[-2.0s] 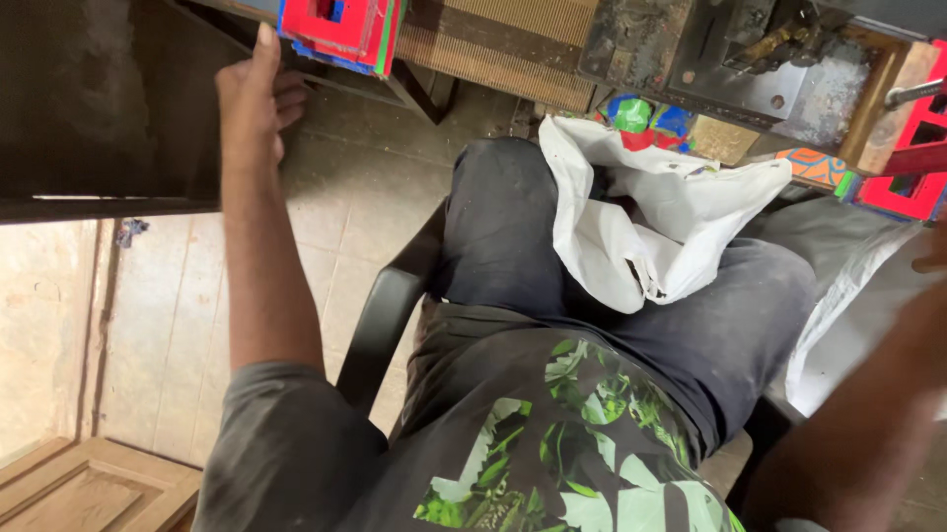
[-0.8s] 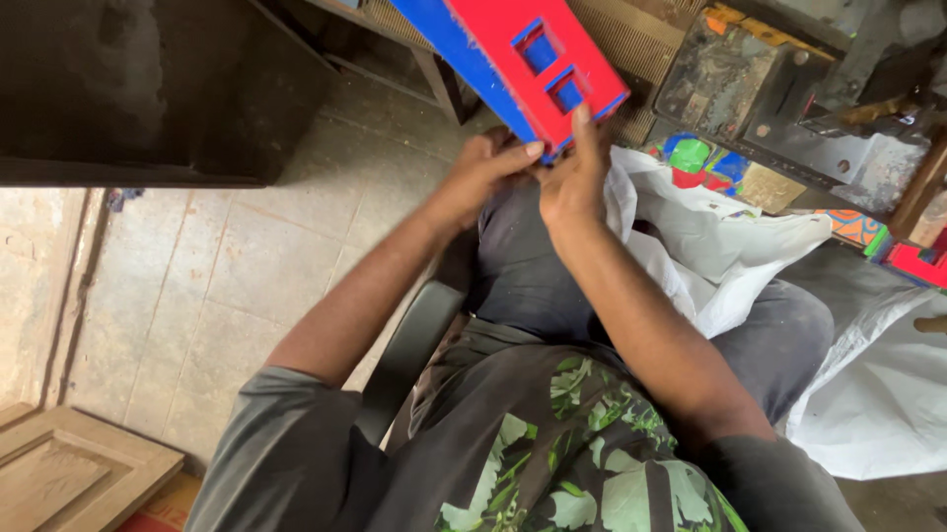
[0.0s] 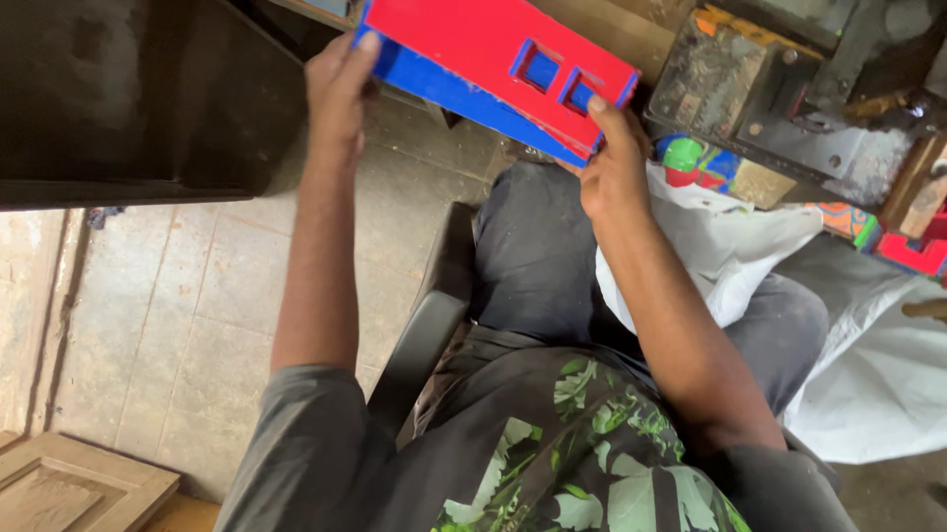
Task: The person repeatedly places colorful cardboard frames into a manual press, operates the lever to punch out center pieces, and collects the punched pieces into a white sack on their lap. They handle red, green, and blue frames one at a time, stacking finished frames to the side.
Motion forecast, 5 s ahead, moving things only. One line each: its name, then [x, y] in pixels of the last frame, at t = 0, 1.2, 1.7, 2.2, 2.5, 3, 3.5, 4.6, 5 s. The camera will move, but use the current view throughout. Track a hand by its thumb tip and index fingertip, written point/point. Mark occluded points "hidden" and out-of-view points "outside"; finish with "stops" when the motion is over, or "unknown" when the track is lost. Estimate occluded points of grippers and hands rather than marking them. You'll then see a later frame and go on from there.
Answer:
red frame with two square holes: [496, 52] outside [453, 14] [508, 36] [679, 171] [752, 166] [753, 169] [773, 161] [763, 154]
stack of red and blue frames: [473, 89] [447, 30] [482, 10] stops
left hand: [368, 44]/[383, 34] [393, 53]/[401, 42] [439, 141]/[364, 93] [441, 71]/[378, 14] [614, 135]/[619, 136] [690, 128]/[696, 121] [676, 177]/[673, 94] [682, 165]/[674, 87] [681, 168]/[676, 87]

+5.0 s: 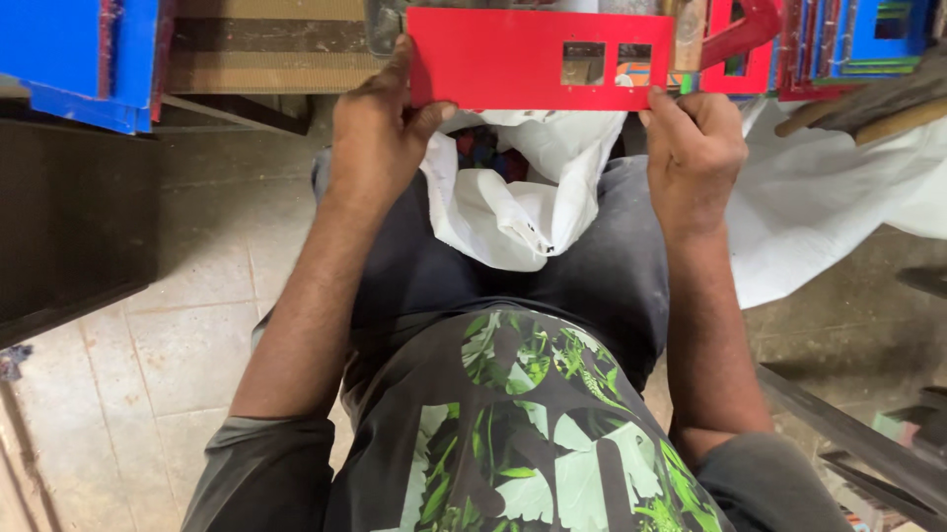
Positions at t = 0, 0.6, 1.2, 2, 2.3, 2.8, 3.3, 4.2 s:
red frame with two square holes: [536, 59] [532, 58] [541, 27] [540, 28] [542, 29] [539, 30] [528, 26] [611, 202]
blue frame with two square holes: [50, 41] [50, 41] [300, 157] [490, 88] [74, 39] [74, 39] [74, 39] [93, 23]
left hand: [457, 112]/[404, 34] [455, 110]/[398, 36] [457, 40]/[420, 12] [461, 42]/[424, 11] [460, 42]/[420, 21] [462, 44]/[419, 11] [459, 37]/[417, 25] [163, 50]/[120, 40]
right hand: [650, 116]/[657, 98] [648, 107]/[652, 92] [663, 56]/[662, 37] [653, 54]/[659, 35] [648, 59]/[654, 21] [640, 56]/[633, 23] [645, 47]/[635, 25] [674, 288]/[680, 258]

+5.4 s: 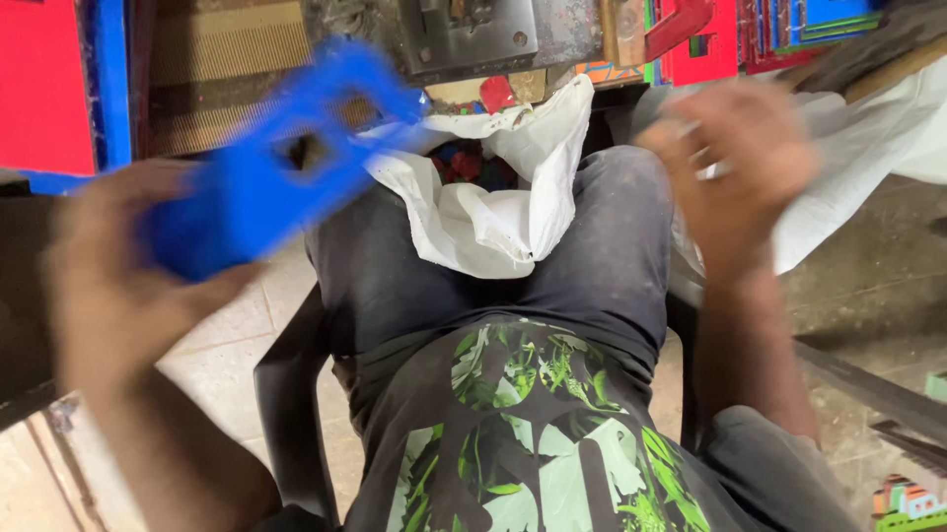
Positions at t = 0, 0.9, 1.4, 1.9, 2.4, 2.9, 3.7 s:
blue frame with two square holes: hidden hidden [469, 56] [450, 38] [454, 33] [461, 19] [459, 39]
left hand: [254, 260]/[176, 181] [432, 149]/[400, 74] [399, 120]/[367, 66] [391, 72]/[365, 17] [386, 68]/[360, 14] [394, 62]/[366, 10] [396, 68]/[362, 11]
right hand: [645, 146]/[672, 121] [544, 126]/[545, 93] [558, 97]/[545, 67] [579, 54]/[560, 24] [567, 51]/[550, 12] [564, 46]/[563, 8] [585, 41]/[573, 24]

